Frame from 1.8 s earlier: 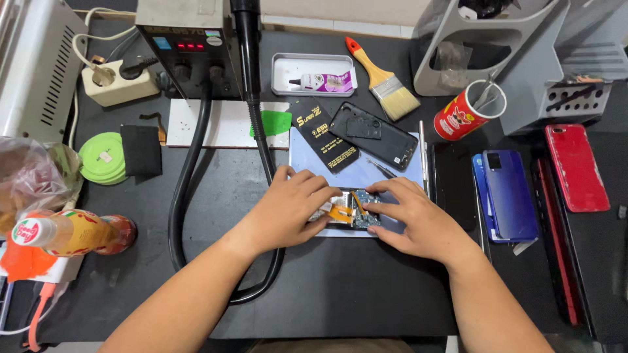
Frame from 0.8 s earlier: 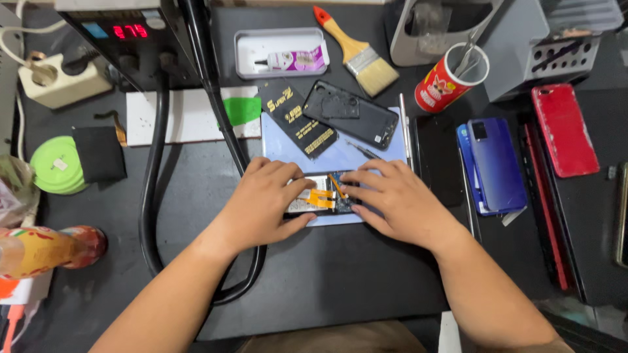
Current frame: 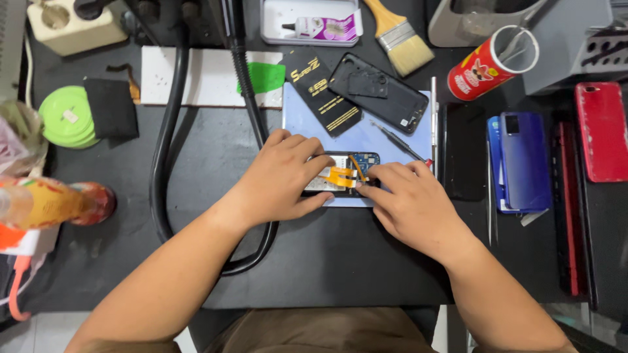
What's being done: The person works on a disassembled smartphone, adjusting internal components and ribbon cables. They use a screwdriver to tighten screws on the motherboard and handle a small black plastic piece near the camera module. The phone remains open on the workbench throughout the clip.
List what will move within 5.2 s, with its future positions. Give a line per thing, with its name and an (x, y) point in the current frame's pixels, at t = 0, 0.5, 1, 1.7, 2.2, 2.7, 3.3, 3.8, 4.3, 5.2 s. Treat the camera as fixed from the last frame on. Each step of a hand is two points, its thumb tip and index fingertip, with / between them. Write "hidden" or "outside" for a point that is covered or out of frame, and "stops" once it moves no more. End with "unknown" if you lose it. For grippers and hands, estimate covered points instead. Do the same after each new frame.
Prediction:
left hand: (327, 198)/(327, 165) (327, 200)/(327, 166) (331, 192)/(333, 166) (329, 178)/(334, 167) (329, 178)/(336, 169) (331, 180)/(334, 171) (325, 178)/(333, 170) (320, 178)/(329, 174) (322, 178)/(332, 170) (325, 180)/(337, 172)
right hand: (377, 207)/(361, 190) (384, 203)/(371, 189) (384, 196)/(374, 187) (378, 196)/(366, 183) (377, 193)/(370, 182) (377, 193)/(367, 181) stops

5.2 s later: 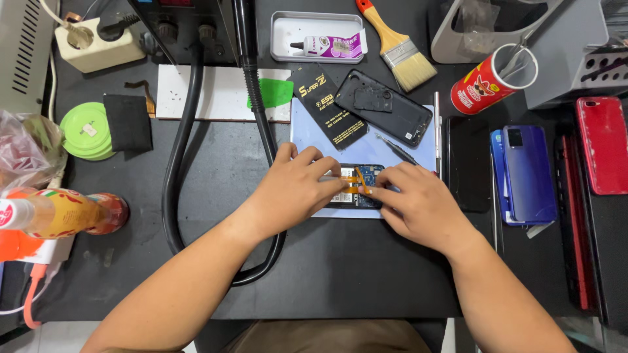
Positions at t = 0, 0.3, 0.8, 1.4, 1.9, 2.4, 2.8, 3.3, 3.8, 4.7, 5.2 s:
opened smartphone with orange ribbon cables: (344, 187) (345, 186) (348, 185) (354, 167) (360, 163) (359, 167) (359, 168) stops
left hand: (332, 191)/(343, 183) (334, 195)/(344, 184) (334, 211)/(347, 160) (352, 199)/(340, 145) (340, 172)/(343, 149) (348, 180)/(344, 149) (349, 181)/(346, 150) (351, 188)/(345, 150) stops
right hand: (385, 208)/(371, 193) (379, 207)/(370, 195) (398, 183)/(396, 166) (432, 158)/(438, 130) (368, 153)/(367, 138) (368, 161)/(360, 147) (369, 159)/(360, 146) (363, 165)/(360, 149) (366, 160)/(359, 148) stops

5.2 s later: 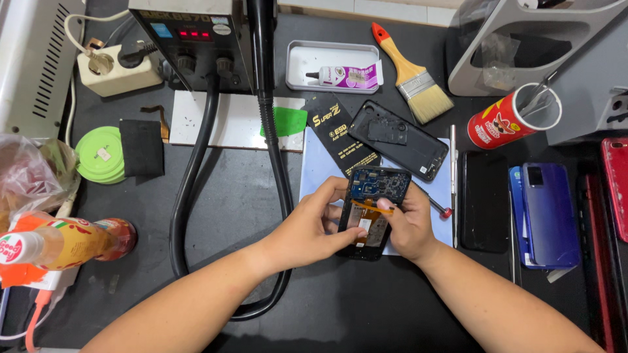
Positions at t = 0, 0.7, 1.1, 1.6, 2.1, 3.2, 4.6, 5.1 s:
left hand: (364, 233)/(360, 192) (364, 237)/(360, 192) (356, 224)/(363, 194) (359, 227)/(367, 197) (358, 227)/(367, 196) (355, 206)/(355, 196) stops
right hand: (382, 202)/(373, 190) (380, 198)/(370, 186) (377, 200)/(371, 188) (373, 200)/(372, 189) (371, 200)/(370, 189) (374, 211)/(368, 181) (385, 201)/(366, 183) (384, 205)/(368, 176)

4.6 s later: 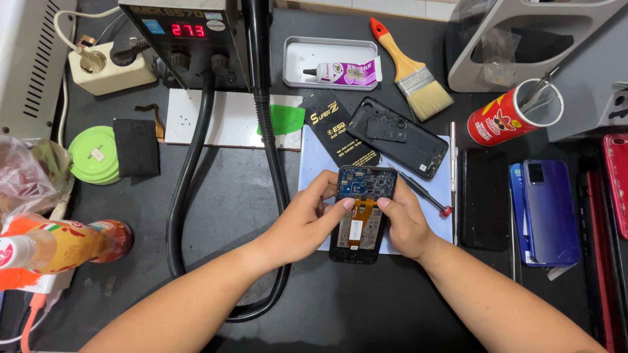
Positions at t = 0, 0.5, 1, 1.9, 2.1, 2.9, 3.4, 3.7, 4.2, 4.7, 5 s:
left hand: (351, 201)/(352, 193) (351, 205)/(353, 192) (351, 206)/(353, 193) (353, 206)/(353, 193) (351, 206)/(353, 193) (351, 206)/(352, 193) (345, 196)/(337, 189) (347, 197)/(345, 184) (351, 205)/(343, 196) (350, 204)/(340, 197) (354, 212)/(352, 192)
right hand: (383, 200)/(364, 181) (383, 203)/(365, 174) (382, 206)/(364, 171) (382, 202)/(364, 172) (382, 203)/(363, 173) (384, 199)/(364, 173) (375, 196)/(365, 167) (376, 194)/(363, 172) (380, 190)/(364, 176) stops

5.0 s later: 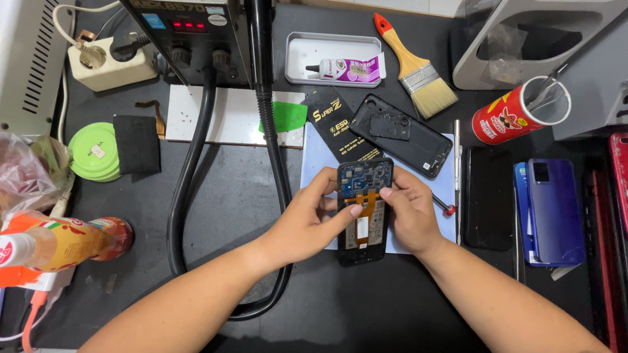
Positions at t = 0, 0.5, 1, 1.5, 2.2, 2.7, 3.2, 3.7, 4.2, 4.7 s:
opened smartphone with orange ribbon cables: (364, 211) (363, 212) (362, 213) (361, 214) (348, 211) (343, 208) (342, 210) (342, 209) (342, 211) (342, 214)
small black plastic motherboard cover: (391, 126) (391, 126) (391, 126) (391, 126) (391, 126) (394, 134) (409, 112) (387, 139) (417, 146) (392, 155)
left hand: (356, 210)/(354, 190) (354, 208)/(354, 190) (355, 208)/(355, 189) (354, 209)/(353, 189) (350, 212)/(349, 176) (345, 209)/(344, 172) (343, 208)/(344, 174) (344, 208)/(344, 175) (345, 208)/(343, 178) (343, 199)/(347, 173)
right hand: (385, 191)/(367, 174) (387, 197)/(368, 176) (385, 195)/(367, 181) (382, 193)/(365, 180) (405, 164)/(405, 137) (401, 158)/(398, 135) (434, 132)/(435, 113) (411, 167)/(399, 155) (407, 158)/(439, 127) (407, 167)/(410, 145)

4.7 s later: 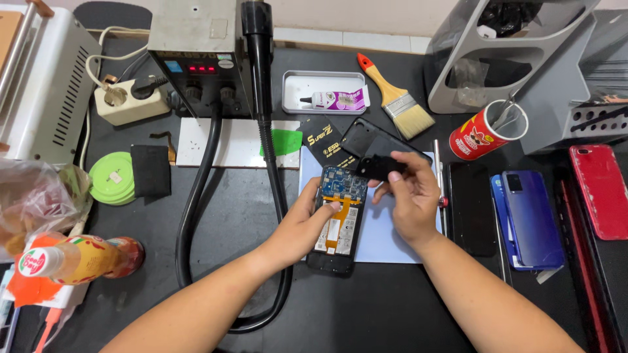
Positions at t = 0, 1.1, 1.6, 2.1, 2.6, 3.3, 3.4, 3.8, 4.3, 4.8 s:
small black plastic motherboard cover: (381, 168) (347, 188) (350, 193) (349, 187) stops
left hand: (338, 205)/(341, 183) (328, 196)/(342, 191) (331, 198)/(346, 194) (327, 192)/(338, 196) (325, 190)/(338, 193) (324, 189)/(338, 189) (326, 190)/(337, 191) (325, 189)/(337, 192) (326, 189)/(334, 197) (323, 187)/(338, 188)
right hand: (392, 175)/(393, 156) (363, 191)/(367, 183) (359, 191)/(363, 185) (355, 201)/(371, 171) (352, 200)/(363, 171) (350, 203)/(358, 175) (349, 202)/(358, 174) (354, 190)/(355, 173) (347, 200)/(355, 174) (350, 199)/(357, 181)

